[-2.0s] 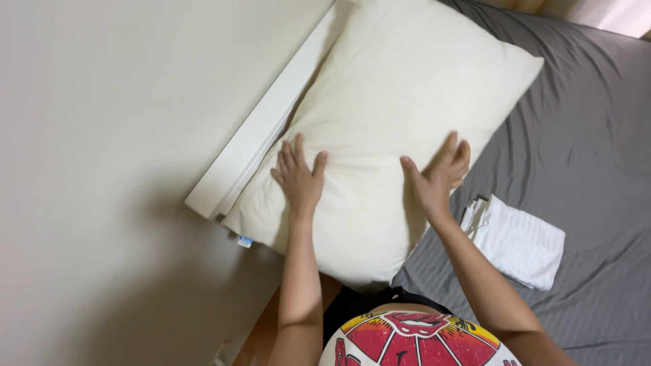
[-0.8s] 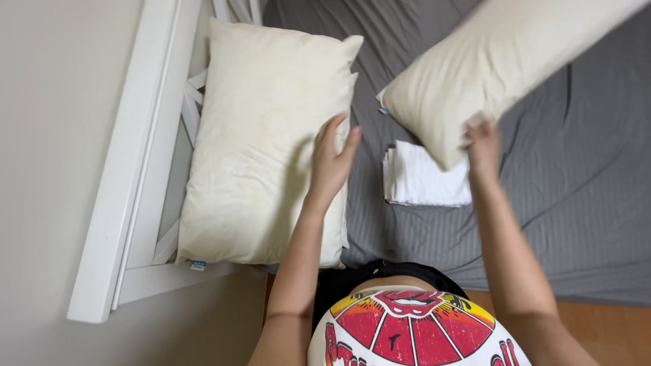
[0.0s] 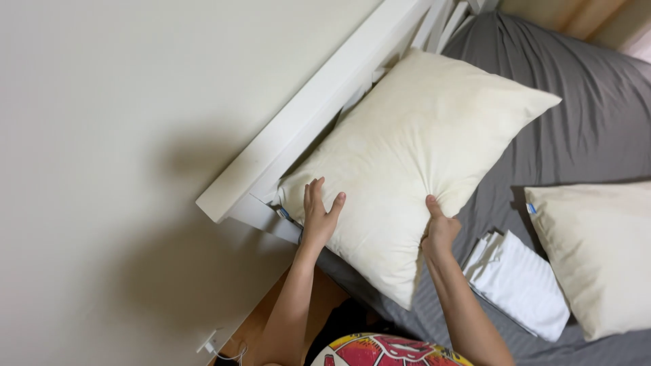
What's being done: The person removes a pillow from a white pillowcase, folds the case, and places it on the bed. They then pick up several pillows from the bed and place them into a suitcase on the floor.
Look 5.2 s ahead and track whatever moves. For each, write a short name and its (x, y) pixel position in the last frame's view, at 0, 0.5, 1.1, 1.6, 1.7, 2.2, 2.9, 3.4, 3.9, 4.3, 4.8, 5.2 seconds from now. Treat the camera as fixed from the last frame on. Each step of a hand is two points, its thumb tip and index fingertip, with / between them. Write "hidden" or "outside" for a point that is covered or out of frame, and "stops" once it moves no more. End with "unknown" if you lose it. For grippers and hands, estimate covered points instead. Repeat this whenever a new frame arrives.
cream pillow: (407, 163) (381, 162) outside outside outside outside outside outside outside stops
left hand: (344, 193)/(322, 177) (278, 194)/(285, 186) outside outside outside outside outside outside outside outside outside outside
right hand: (430, 198)/(432, 210) (404, 232)/(409, 221) outside outside outside outside outside outside outside outside outside outside

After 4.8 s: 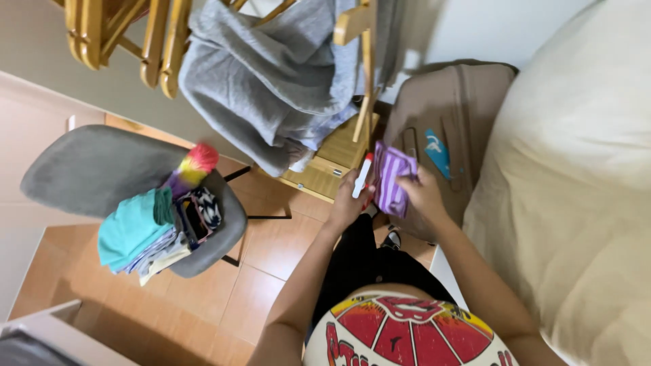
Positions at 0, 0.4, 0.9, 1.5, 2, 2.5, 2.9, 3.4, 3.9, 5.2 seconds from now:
cream pillow: (575, 193) (575, 193) (575, 193) (575, 193) (575, 193) (575, 193) (575, 193) (617, 209) outside outside
red spray bottle: (364, 185) (338, 176) (336, 144) (344, 130) (350, 122) (348, 156) stops
purple striped cloth: (394, 179) (367, 176) (358, 149) (357, 145) stops
brown suitcase: (448, 142) (448, 142) (448, 142) (448, 142) (448, 142) (448, 142) (448, 142) (512, 168) (510, 139) (447, 77)
left hand: (374, 188)/(367, 174) (349, 178)/(339, 171) (348, 150)/(341, 143) (348, 128)/(349, 125) (349, 121)/(346, 118) (359, 148)/(348, 144) (421, 196)/(407, 180) (473, 199)/(427, 151) (451, 176)/(410, 128) (432, 149)/(404, 112)
right hand: (399, 179)/(397, 171) (369, 178)/(372, 175) (356, 147)/(357, 143) (360, 163)/(362, 154) (366, 166)/(369, 161) (370, 166)/(371, 159) (558, 237)/(610, 242) outside outside (443, 129)/(454, 121)

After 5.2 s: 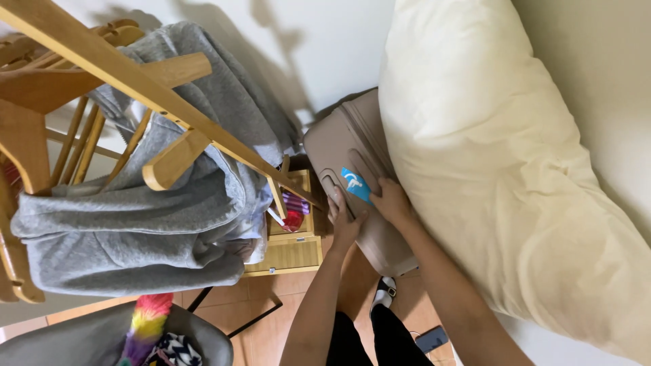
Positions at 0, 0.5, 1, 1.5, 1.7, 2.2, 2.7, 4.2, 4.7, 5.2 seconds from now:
cream pillow: (509, 178) (509, 178) (509, 178) (509, 178) (509, 178) (509, 178) (509, 178) (437, 181) (461, 181) hidden
brown suitcase: (356, 178) (357, 194) (361, 196) (370, 202) (372, 212) (374, 208) (372, 205) (336, 190) stops
left hand: (368, 215)/(334, 188) (367, 230)/(336, 209) (368, 222)/(335, 200) (355, 209)/(323, 196) (353, 206)/(326, 195) (355, 198)/(335, 193) (352, 197)/(334, 195) (393, 209)/(366, 206) (356, 299)/(341, 286) outside
right hand: (371, 195)/(379, 185) (370, 212)/(385, 207) (371, 200)/(381, 208) (370, 210)/(383, 221) (371, 216)/(385, 229) (375, 208)/(387, 219) (377, 203)/(390, 212) (444, 149)/(459, 137) (469, 186)/(480, 158) outside

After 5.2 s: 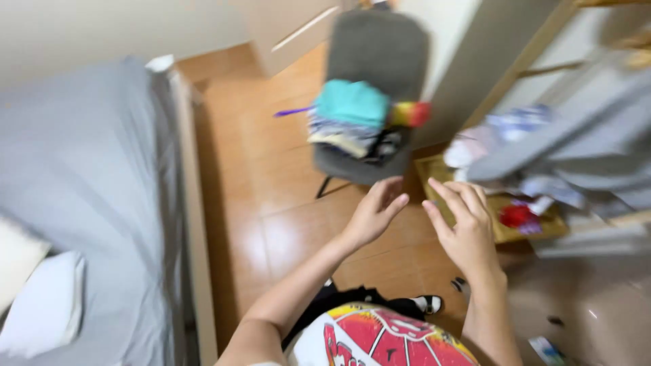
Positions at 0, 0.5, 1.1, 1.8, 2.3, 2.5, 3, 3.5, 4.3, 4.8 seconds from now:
cream pillow: (15, 262) (15, 262) (15, 262) (15, 262) outside outside (36, 192) (208, 219) (403, 305) (547, 311)
left hand: (405, 205)/(399, 186) (163, 250)/(164, 237) (28, 285)/(36, 278) (32, 264)/(41, 262) (22, 272)/(16, 283) (13, 267)/outside (26, 224)/outside (112, 231)/(119, 200) (376, 186)/(393, 178) (507, 192)/(532, 183)
right hand: (428, 208)/(435, 186) (172, 265)/(157, 251) (42, 276)/(37, 270) (81, 256)/(93, 239) (74, 246)/(81, 250) (3, 227)/(2, 236) (35, 208)/(43, 213) (261, 255)/(281, 207) (401, 293)/(418, 318) (601, 269)/outside

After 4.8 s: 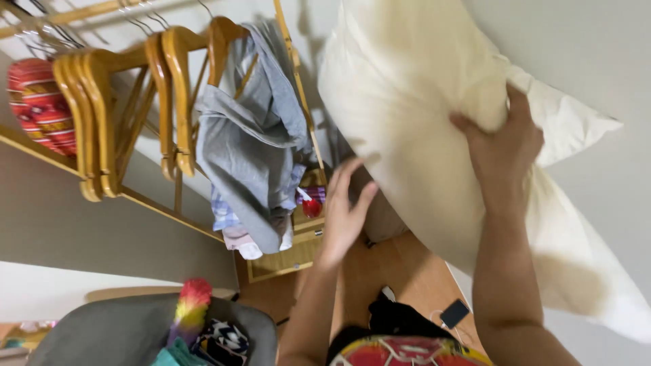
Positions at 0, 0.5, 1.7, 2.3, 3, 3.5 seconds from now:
cream pillow: (458, 147) (408, 146) (492, 166) stops
left hand: (374, 181)/(361, 158) (367, 126)/(353, 116) (500, 173)/(526, 140) outside outside outside
right hand: (454, 114)/(503, 82) (389, 107)/(412, 69) (538, 203)/(589, 201) outside outside outside

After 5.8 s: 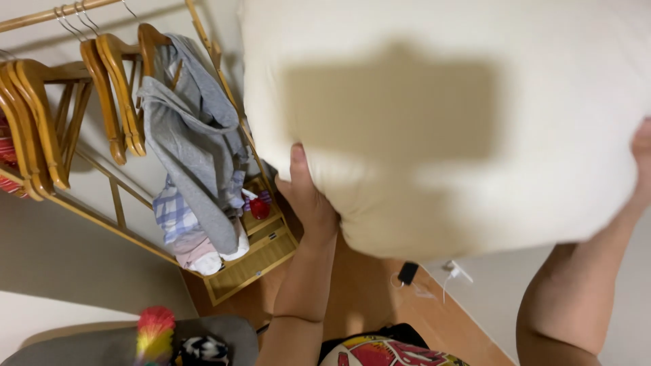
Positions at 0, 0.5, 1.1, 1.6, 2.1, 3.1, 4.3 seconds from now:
cream pillow: (448, 112) (326, 33) (327, 5) (296, 43) (342, 34) hidden hidden
left hand: (298, 151)/(312, 134) (301, 92)/(284, 110) (300, 63)/(271, 45) (334, 90)/(312, 69) (494, 183)/(492, 146) outside outside

